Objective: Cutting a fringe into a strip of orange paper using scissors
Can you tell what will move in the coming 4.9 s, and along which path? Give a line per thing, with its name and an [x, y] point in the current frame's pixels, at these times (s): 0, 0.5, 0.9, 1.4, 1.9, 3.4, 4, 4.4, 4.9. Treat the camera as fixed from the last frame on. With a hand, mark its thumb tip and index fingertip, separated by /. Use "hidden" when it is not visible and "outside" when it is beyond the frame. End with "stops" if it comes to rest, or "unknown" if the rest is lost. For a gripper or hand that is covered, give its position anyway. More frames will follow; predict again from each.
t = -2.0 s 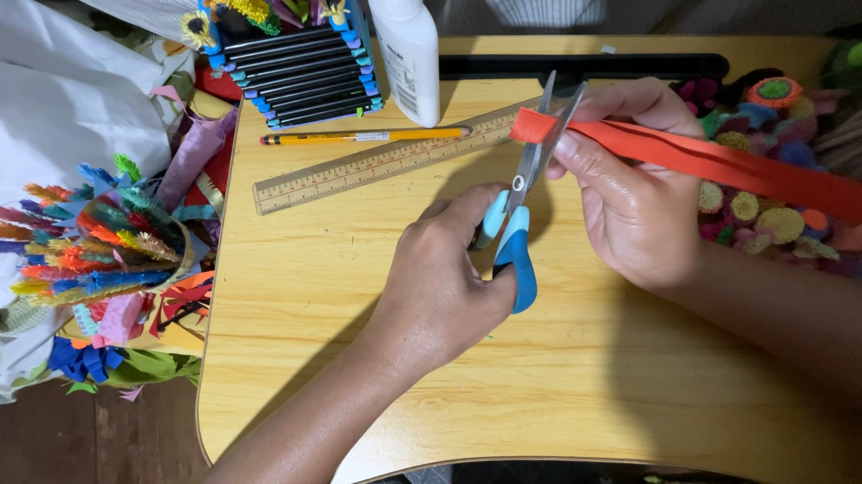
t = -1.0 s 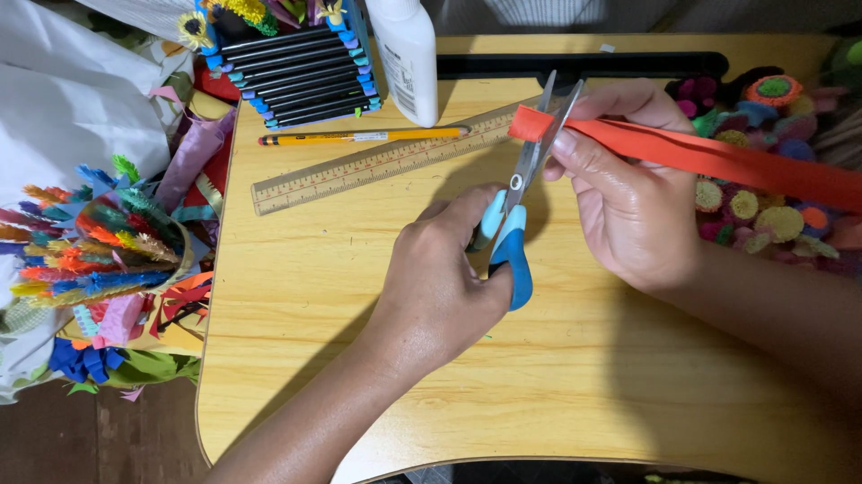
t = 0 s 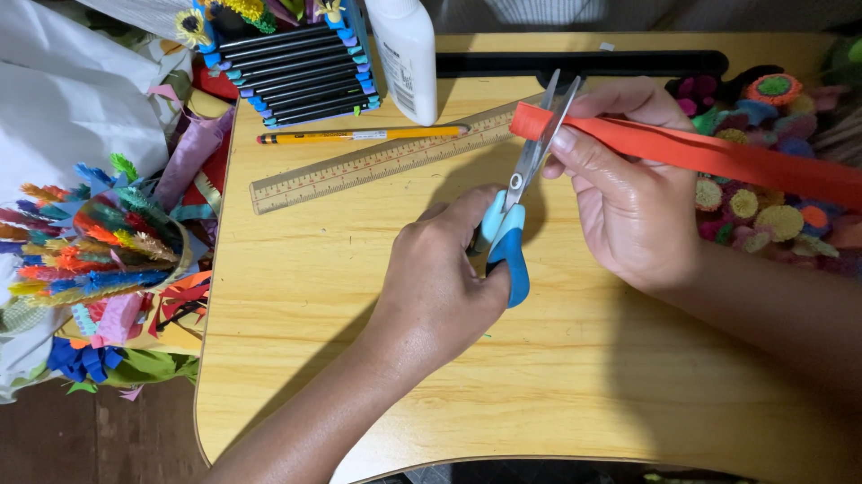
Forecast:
blue-handled scissors: [515, 191] [515, 191] [516, 190] [481, 171] [412, 142] [511, 184] [516, 187] stops
orange paper strip: [687, 149] [688, 150] [686, 149] [701, 134] [650, 182] [715, 107] [688, 149] [681, 152] [683, 156]
left hand: [495, 266]/[514, 210] [496, 262]/[513, 225] [501, 260]/[517, 217] [524, 240]/[506, 162] [484, 190]/[448, 136] [492, 257]/[508, 193] [504, 255]/[513, 191] [504, 257]/[512, 195] [507, 263]/[517, 211]
right hand: [560, 133]/[581, 114] [560, 134]/[580, 115] [559, 132]/[579, 113] [600, 114]/[600, 92] [520, 179]/[526, 158] [602, 86]/[620, 61] [562, 129]/[582, 108] [560, 134]/[580, 113] [559, 140]/[589, 113]

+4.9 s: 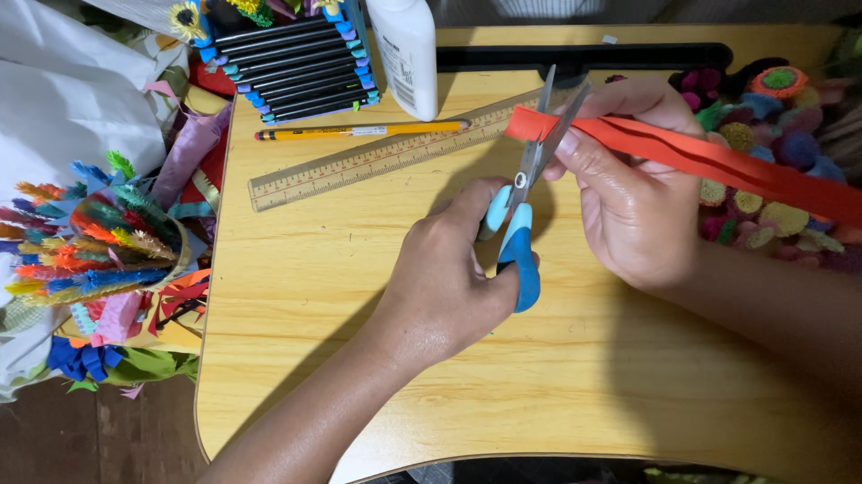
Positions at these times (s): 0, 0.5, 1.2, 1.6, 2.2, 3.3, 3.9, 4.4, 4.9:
left hand: [510, 262]/[519, 210] [512, 266]/[523, 206] [523, 263]/[519, 219] [515, 263]/[518, 206] [512, 263]/[518, 208] [506, 265]/[516, 217] [503, 266]/[519, 220] [502, 265]/[518, 216] [504, 264]/[511, 239]

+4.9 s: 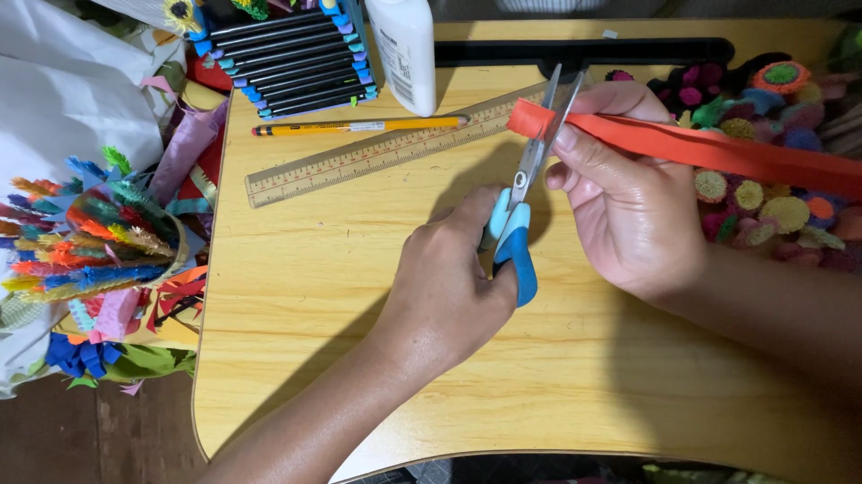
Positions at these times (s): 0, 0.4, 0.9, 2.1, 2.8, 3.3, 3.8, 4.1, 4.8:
blue-handled scissors: [519, 190] [520, 190] [519, 190] [418, 123] [427, 121] [417, 115] [423, 117] [431, 113] [405, 118]
orange paper strip: [684, 145] [685, 146] [685, 146] [650, 170] [644, 159] [642, 166] [646, 162] [649, 167] [652, 131]
left hand: [502, 264]/[509, 238] [504, 264]/[520, 216] [502, 264]/[519, 221] [484, 186]/[452, 142] [483, 190]/[457, 141] [473, 185]/[450, 137] [480, 187]/[455, 142] [481, 188]/[457, 141] [469, 175]/[441, 133]
right hand: [562, 134]/[584, 110] [561, 135]/[584, 111] [560, 133]/[585, 110] [514, 186]/[519, 162] [502, 204]/[503, 165] [501, 223]/[498, 163] [515, 174]/[504, 161] [499, 202]/[502, 162] [550, 132]/[547, 117]

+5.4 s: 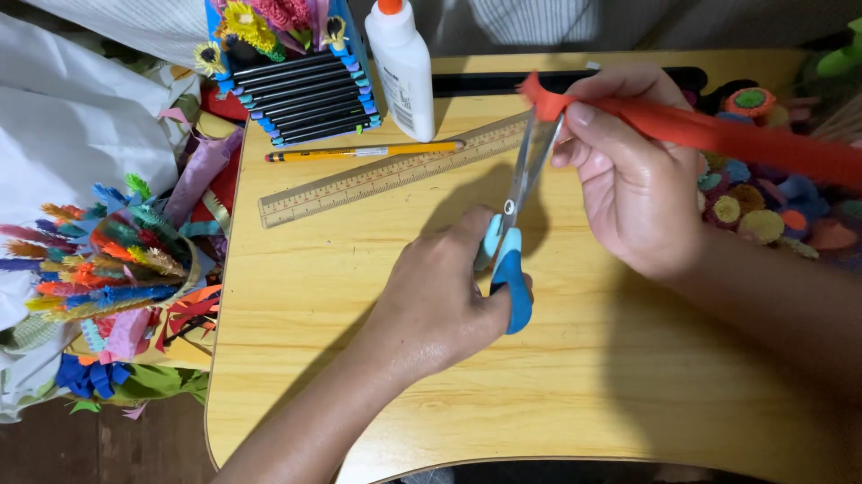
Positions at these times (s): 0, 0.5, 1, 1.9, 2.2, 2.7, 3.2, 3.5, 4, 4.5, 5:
orange paper strip: [687, 129] [673, 152] [663, 160] [648, 163] stops
left hand: [513, 283]/[505, 255] [522, 280]/[501, 260] [520, 278]/[497, 248] [506, 281]/[495, 248] [501, 281]/[500, 239] [495, 281]/[501, 243] [505, 286]/[490, 262] [500, 283]/[499, 254] [492, 281]/[498, 252] [498, 286]/[493, 263] [504, 287]/[492, 265]
right hand: [573, 111]/[586, 96] [559, 142]/[571, 122] [546, 160]/[560, 136] [541, 164]/[555, 140] stops

